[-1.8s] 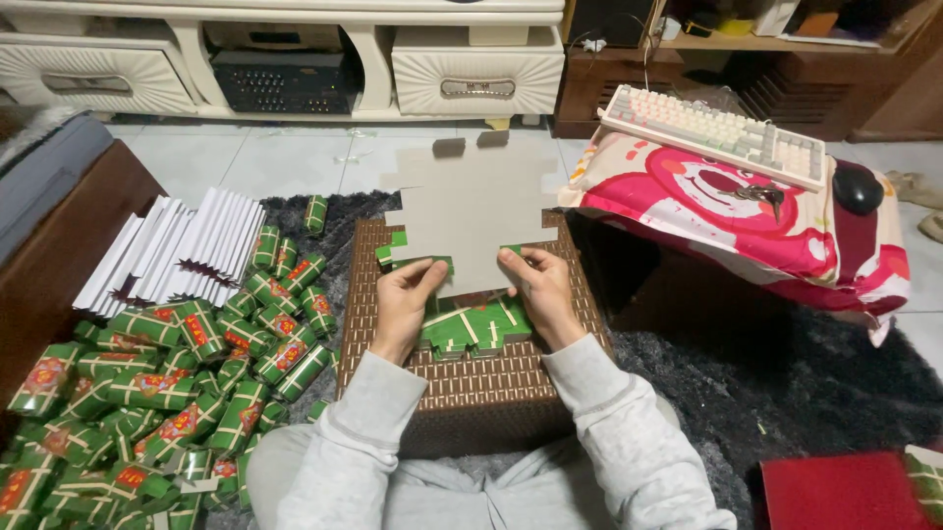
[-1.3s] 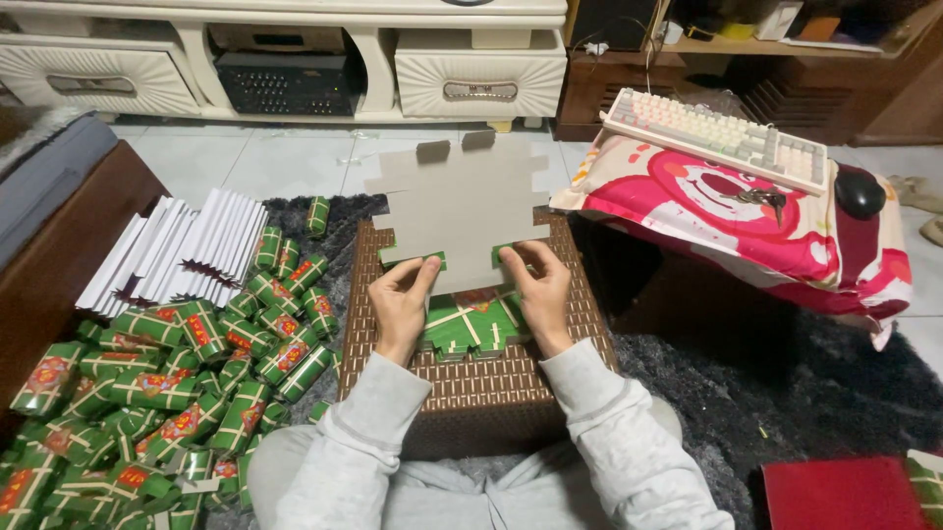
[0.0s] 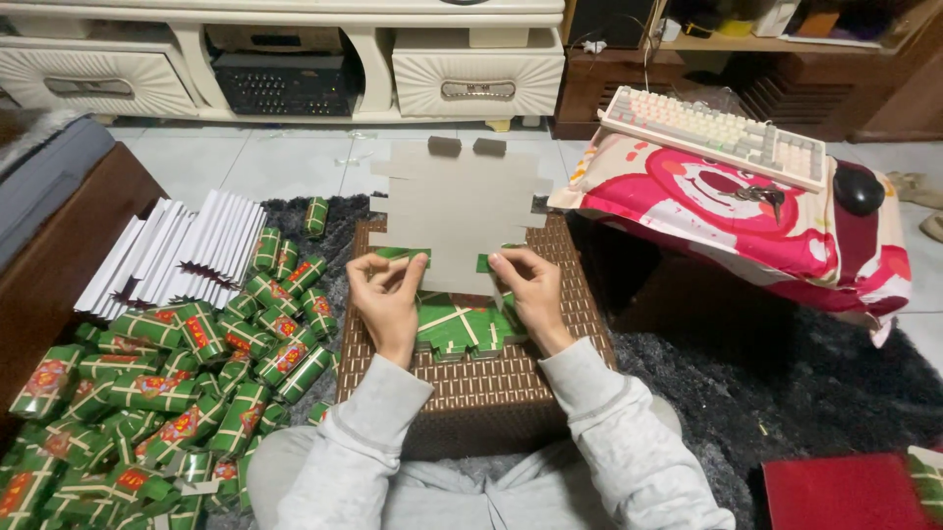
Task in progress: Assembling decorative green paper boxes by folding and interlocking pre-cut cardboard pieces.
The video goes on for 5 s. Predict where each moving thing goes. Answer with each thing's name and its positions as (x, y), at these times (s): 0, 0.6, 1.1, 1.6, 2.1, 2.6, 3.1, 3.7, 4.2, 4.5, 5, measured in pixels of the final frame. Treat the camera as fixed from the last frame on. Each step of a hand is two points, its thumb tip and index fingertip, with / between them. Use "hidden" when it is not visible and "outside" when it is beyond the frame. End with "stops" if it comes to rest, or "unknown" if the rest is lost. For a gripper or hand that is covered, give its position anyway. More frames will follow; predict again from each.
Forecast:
green and grey die-cut cardboard box blank: (460, 218) (458, 221) (460, 226) (470, 235) (479, 240) (485, 247) (468, 259) (465, 249) stops
left hand: (425, 255)/(388, 259) (424, 259)/(409, 243) (427, 258)/(431, 257) (431, 261)/(435, 256) (440, 264)/(443, 258) (412, 261)/(430, 267) (450, 265)/(443, 270) (451, 263)/(441, 271) (459, 266)/(449, 275) (446, 264)/(433, 269) (433, 261)/(382, 238)
right hand: (487, 258)/(491, 251) (492, 258)/(494, 256) (497, 258)/(495, 256) (563, 229)/(526, 231) (525, 252)/(512, 260) (521, 251)/(518, 258) (495, 256)/(497, 261) (501, 249)/(523, 236) (507, 248)/(525, 224) (508, 252)/(506, 242) (504, 254)/(500, 250)

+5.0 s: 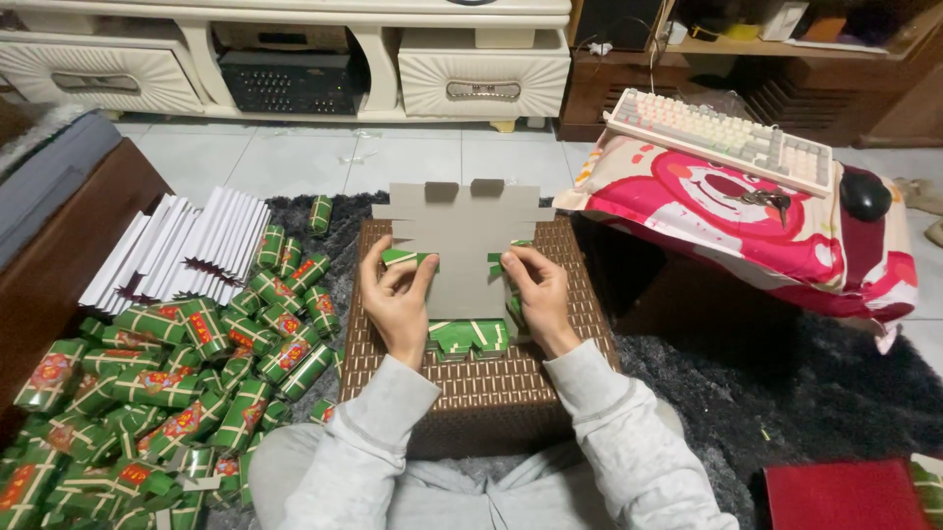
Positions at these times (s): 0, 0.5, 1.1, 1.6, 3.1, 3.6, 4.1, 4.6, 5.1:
green and grey die-cut cardboard box blank: (466, 250) (462, 260) (466, 264) (473, 271) (484, 284) (470, 268) (465, 235) (464, 236) (467, 244)
left hand: (436, 260)/(386, 237) (432, 260)/(436, 265) (433, 256)/(434, 258) (436, 258)/(438, 261) (456, 266)/(458, 268) (443, 249)/(443, 255) (429, 216)/(437, 221) (429, 216)/(373, 203) (431, 218)/(432, 214)
right hand: (508, 255)/(504, 250) (502, 255)/(499, 251) (508, 252)/(504, 255) (547, 236)/(524, 245) (513, 253)/(513, 265) (499, 234)/(501, 243) (505, 215)/(503, 211) (504, 217)/(546, 193) (511, 220)/(511, 207)

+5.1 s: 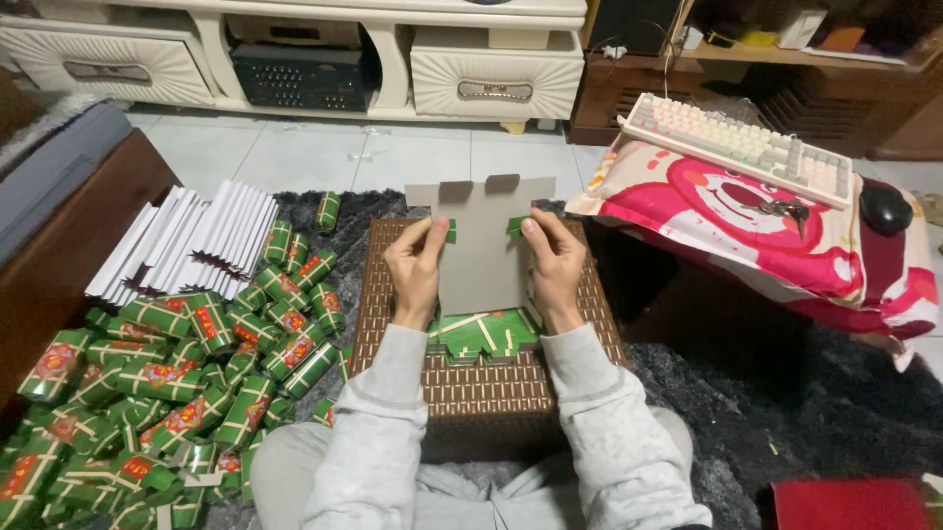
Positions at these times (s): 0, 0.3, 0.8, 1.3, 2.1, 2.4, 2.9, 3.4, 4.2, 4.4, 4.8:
green and grey die-cut cardboard box blank: (482, 246) (480, 264) (483, 272) (487, 277) (493, 288) (496, 293) (489, 299) (489, 296) (487, 289) (457, 245) (497, 217)
left hand: (447, 219)/(447, 215) (448, 227)/(447, 225) (453, 234)/(451, 233) (453, 239)/(448, 241) (471, 255)/(461, 241) (422, 228)/(445, 258) (465, 238)/(462, 258) (430, 234)/(452, 237) (434, 231)/(443, 257) (378, 226)/(390, 228) (432, 228)/(423, 225)
right hand: (528, 223)/(527, 210) (533, 218)/(531, 216) (526, 225)/(520, 231) (531, 224)/(536, 213) (527, 227)/(520, 229) (525, 232)/(523, 231) (508, 239)/(507, 242) (519, 233)/(518, 238) (549, 222)/(518, 223) (570, 217)/(548, 205) (543, 217)/(540, 224)

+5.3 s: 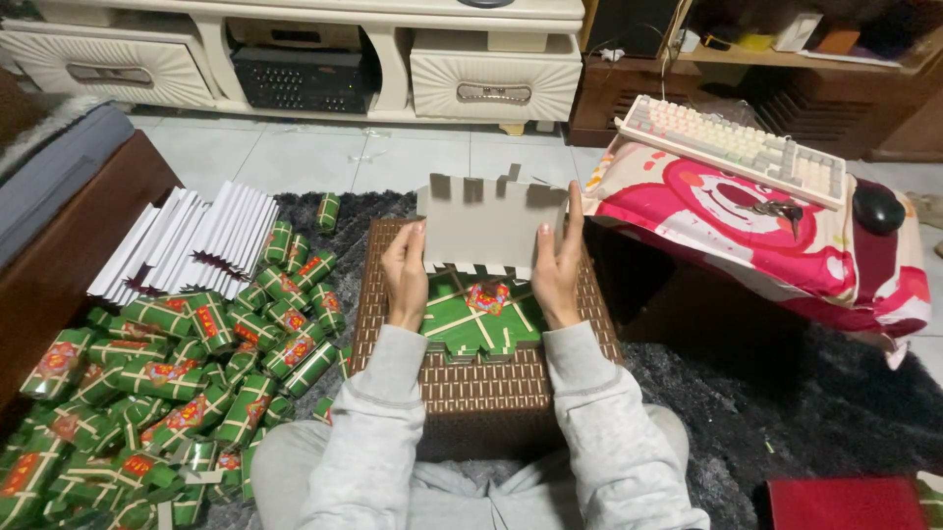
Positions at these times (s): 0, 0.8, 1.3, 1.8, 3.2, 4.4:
green and grey die-cut cardboard box blank: (491, 227) (454, 244) (485, 237) (479, 247) (463, 257) (472, 253)
left hand: (418, 228)/(434, 222) (391, 235)/(402, 231) (428, 235)/(444, 234) (495, 284)/(463, 231) (489, 275)/(465, 248) (487, 263)/(455, 237)
right hand: (545, 224)/(577, 182) (487, 320)/(526, 200) (507, 283)/(543, 194) (492, 278)/(509, 218) (488, 268)/(483, 249) (477, 270)/(499, 223)

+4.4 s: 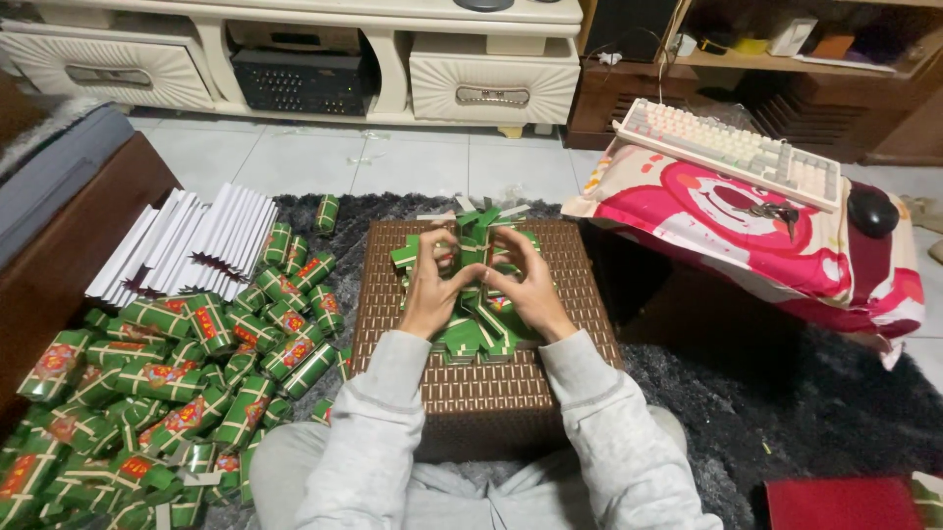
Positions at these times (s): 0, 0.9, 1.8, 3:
left hand: (486, 266)/(454, 240) (470, 287)/(478, 237) (478, 287)/(485, 242) (487, 294)/(488, 251)

